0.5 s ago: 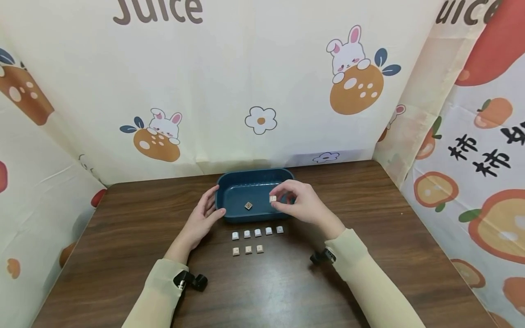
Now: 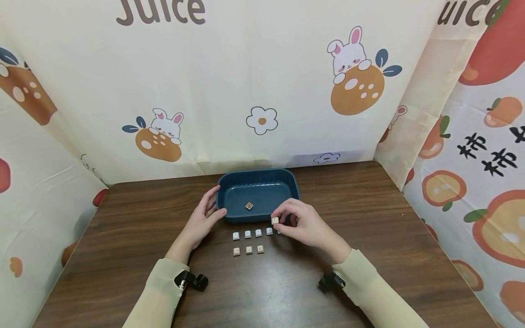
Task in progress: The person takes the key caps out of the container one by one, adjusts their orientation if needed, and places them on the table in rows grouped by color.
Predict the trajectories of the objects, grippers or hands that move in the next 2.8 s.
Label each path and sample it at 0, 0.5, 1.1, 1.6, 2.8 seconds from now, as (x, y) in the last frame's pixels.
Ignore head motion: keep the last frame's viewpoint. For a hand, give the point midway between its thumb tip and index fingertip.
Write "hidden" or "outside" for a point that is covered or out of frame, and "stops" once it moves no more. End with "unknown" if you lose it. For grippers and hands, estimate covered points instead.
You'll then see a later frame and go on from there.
peach key cap: (275, 220) (275, 234) (272, 242) (272, 245) (271, 246)
right hand: (274, 224) (273, 239) (271, 245) (271, 249) (271, 250)

